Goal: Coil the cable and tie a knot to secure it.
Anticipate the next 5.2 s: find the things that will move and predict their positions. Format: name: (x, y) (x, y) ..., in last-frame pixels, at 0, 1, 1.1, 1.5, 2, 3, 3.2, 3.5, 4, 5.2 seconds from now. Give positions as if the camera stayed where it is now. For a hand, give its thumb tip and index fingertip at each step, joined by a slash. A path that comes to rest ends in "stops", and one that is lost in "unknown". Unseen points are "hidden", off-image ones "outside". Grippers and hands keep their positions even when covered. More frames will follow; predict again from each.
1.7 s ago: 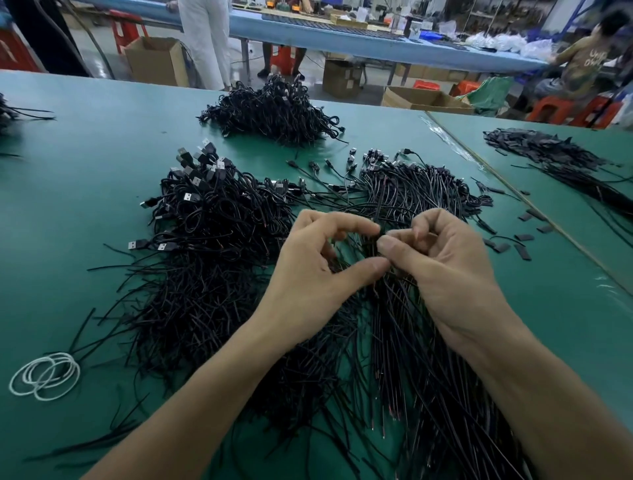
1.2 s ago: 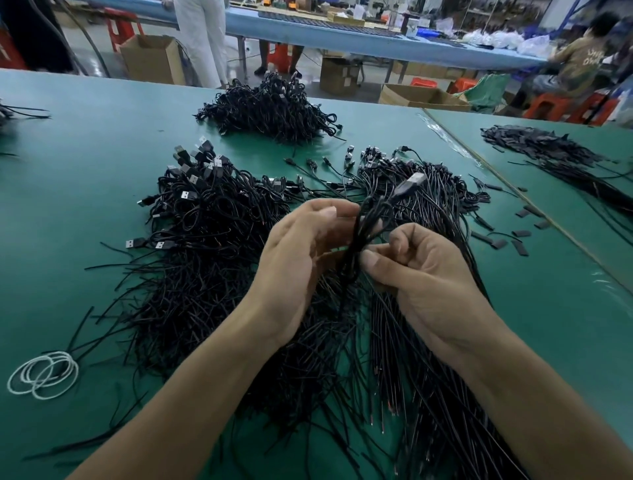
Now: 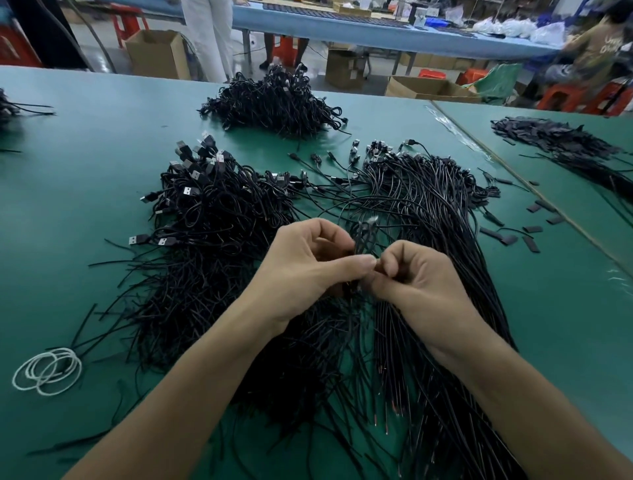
black USB cable: hidden (373, 235) (379, 227) (358, 241) (364, 257) (366, 258) (338, 256) (330, 273) (334, 268) (355, 305)
left hand: (376, 263)/(352, 250) (374, 247)/(374, 248) (351, 219)/(351, 234) (310, 179)/(282, 215) (377, 260)/(332, 273) (369, 231)/(360, 302) (360, 212)/(336, 279) (331, 197)/(371, 206) (368, 218)/(337, 283) (388, 241)/(348, 309)
right hand: (352, 278)/(388, 276) (376, 234)/(384, 246) (408, 214)/(419, 235) (439, 261)/(440, 267) (381, 254)/(372, 262) (366, 258)/(378, 256) (373, 237)/(360, 250) (339, 292)/(355, 325) (372, 235)/(368, 250) (372, 275)/(382, 275)

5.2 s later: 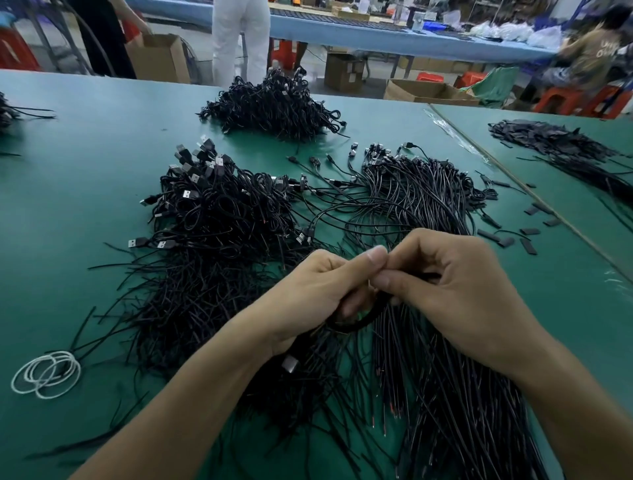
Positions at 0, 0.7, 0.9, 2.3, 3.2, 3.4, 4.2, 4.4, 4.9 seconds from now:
black USB cable: (354, 309) (300, 244) (307, 240) (326, 305) (347, 319) (345, 315) (374, 245) (387, 237) (377, 253)
left hand: (386, 246)/(347, 313) (291, 185)/(304, 247) (312, 190)/(316, 253) (361, 250)/(342, 298) (386, 352)/(366, 352) (382, 349)/(356, 350) (374, 247)/(389, 218) (385, 243)/(380, 232) (327, 205)/(374, 211)
right hand: (371, 279)/(381, 279) (326, 330)/(338, 326) (335, 322)/(346, 330) (354, 285)/(351, 290) (348, 309)/(344, 303) (347, 315)/(343, 311) (384, 232)/(398, 225) (389, 238)/(405, 226) (388, 269)/(398, 254)

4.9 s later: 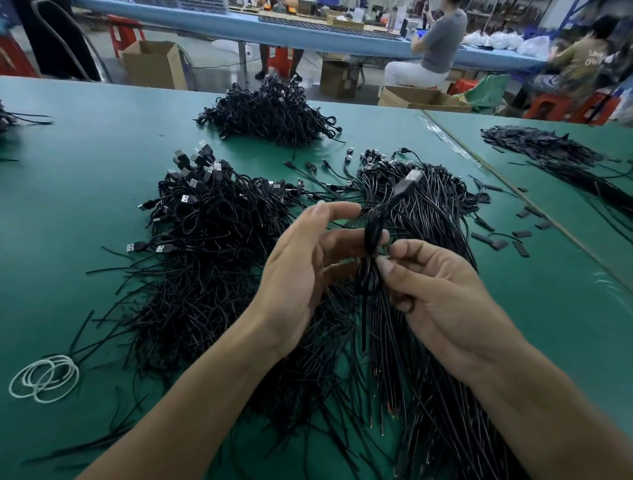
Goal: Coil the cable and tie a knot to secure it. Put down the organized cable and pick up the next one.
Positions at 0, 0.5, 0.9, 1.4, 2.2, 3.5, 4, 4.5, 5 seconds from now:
black USB cable: (371, 252) (376, 253) (371, 252) (383, 270) (359, 271) hidden hidden hidden hidden
black USB cable: hidden hidden hidden hidden hidden (346, 254) (370, 242) (385, 222) (329, 262)
left hand: (323, 206)/(368, 212) (396, 272)/(361, 253) (350, 241)/(352, 233) (398, 275)/(367, 250) (375, 284)/(365, 255) (341, 233)/(345, 252) (342, 234)/(315, 252) (360, 243)/(308, 276) (320, 208)/(350, 236)
right hand: (382, 267)/(391, 253) (377, 257)/(397, 246) (383, 263)/(397, 247) (379, 251)/(408, 247) (362, 283)/(386, 274) (358, 260)/(352, 277) (405, 263)/(402, 255) (444, 188)/(422, 208) (341, 289)/(338, 309)

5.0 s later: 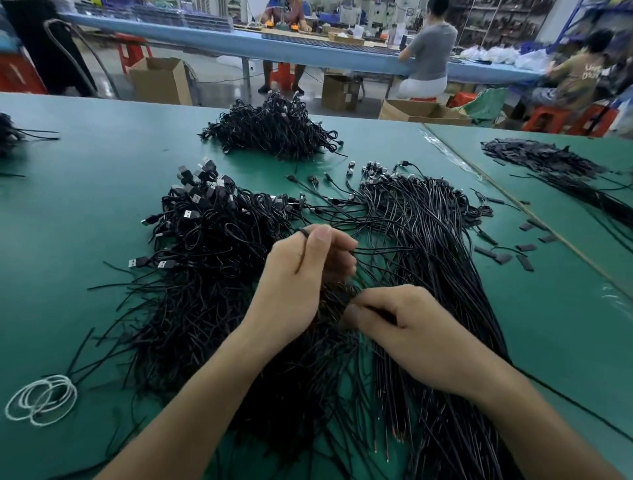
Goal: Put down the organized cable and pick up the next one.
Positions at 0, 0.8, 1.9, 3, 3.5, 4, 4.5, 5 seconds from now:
black USB cable: (331, 282) (333, 278) (355, 303) (352, 307) (316, 261) (311, 261) (361, 299) (342, 276)
left hand: (323, 228)/(353, 256) (332, 235)/(361, 247) (377, 260)/(351, 341) (367, 246)/(394, 274) (318, 221)/(331, 276) (312, 220)/(321, 277) (373, 264)/(387, 297) (329, 229)/(377, 240)
right hand: (344, 310)/(341, 330) (344, 308)/(354, 333) (382, 267)/(384, 275) (362, 270)/(355, 256) (344, 317)/(350, 323) (348, 326)/(353, 336) (382, 277)/(381, 287) (347, 279)/(345, 280)

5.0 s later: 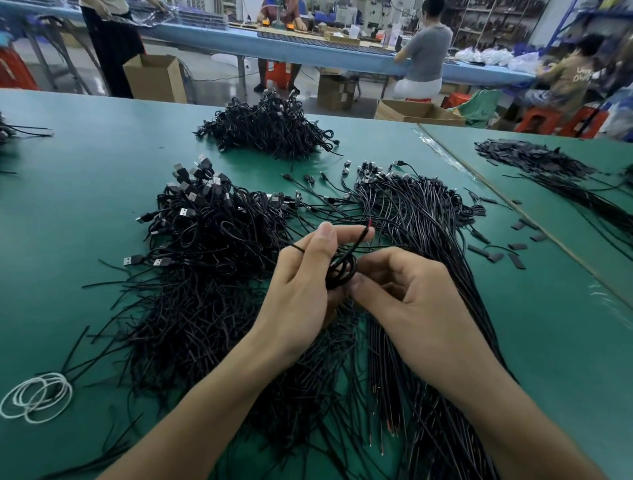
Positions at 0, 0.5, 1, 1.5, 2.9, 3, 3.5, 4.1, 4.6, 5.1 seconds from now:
black USB cable: (338, 272) (333, 267) (338, 317) (352, 323) (341, 298) (343, 295) (356, 253) (370, 270) (350, 269) (368, 269)
left hand: (326, 226)/(373, 237) (320, 214)/(359, 270) (359, 293)/(340, 319) (388, 368)/(374, 356) (363, 264)/(367, 278) (367, 262)/(375, 269) (363, 261)/(369, 249) (388, 284)/(358, 255) (323, 225)/(347, 244) (384, 278)/(346, 267)
right hand: (344, 275)/(342, 276) (344, 294)/(335, 291) (343, 298)/(344, 307) (346, 318)/(336, 295) (361, 272)/(351, 266) (363, 266)/(357, 263) (363, 254)/(383, 256) (374, 264)/(409, 267) (354, 278)/(396, 277) (373, 263)/(414, 269)

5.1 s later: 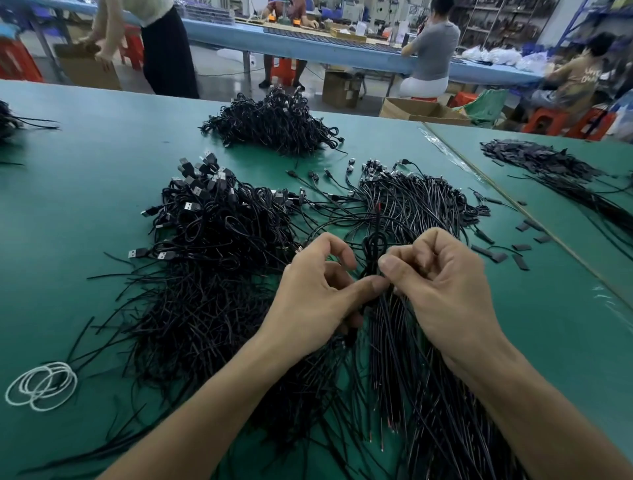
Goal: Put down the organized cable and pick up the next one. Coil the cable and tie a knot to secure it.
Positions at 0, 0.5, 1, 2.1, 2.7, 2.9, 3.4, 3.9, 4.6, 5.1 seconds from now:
black USB cable: (373, 267) (364, 262) (338, 259) hidden hidden hidden hidden hidden hidden hidden
black USB cable: hidden hidden hidden (385, 267) (384, 217) (394, 222) (363, 258) (412, 246) (384, 241) (377, 243)
left hand: (389, 277)/(351, 264) (373, 267)/(355, 246) (354, 270)/(334, 238) (275, 227)/(278, 189) (304, 173)/(277, 189) (306, 186)/(291, 192) (358, 235)/(353, 239) (304, 224)/(289, 230) (346, 236)/(360, 186) (359, 242)/(346, 300)
right hand: (378, 261)/(419, 268) (364, 278)/(414, 287) (373, 285)/(379, 287) (388, 269)/(385, 276) (458, 216)/(473, 252) (478, 224)/(487, 254) (385, 246)/(356, 274) (450, 229)/(432, 244) (409, 229)/(391, 239) (406, 232)/(396, 243)

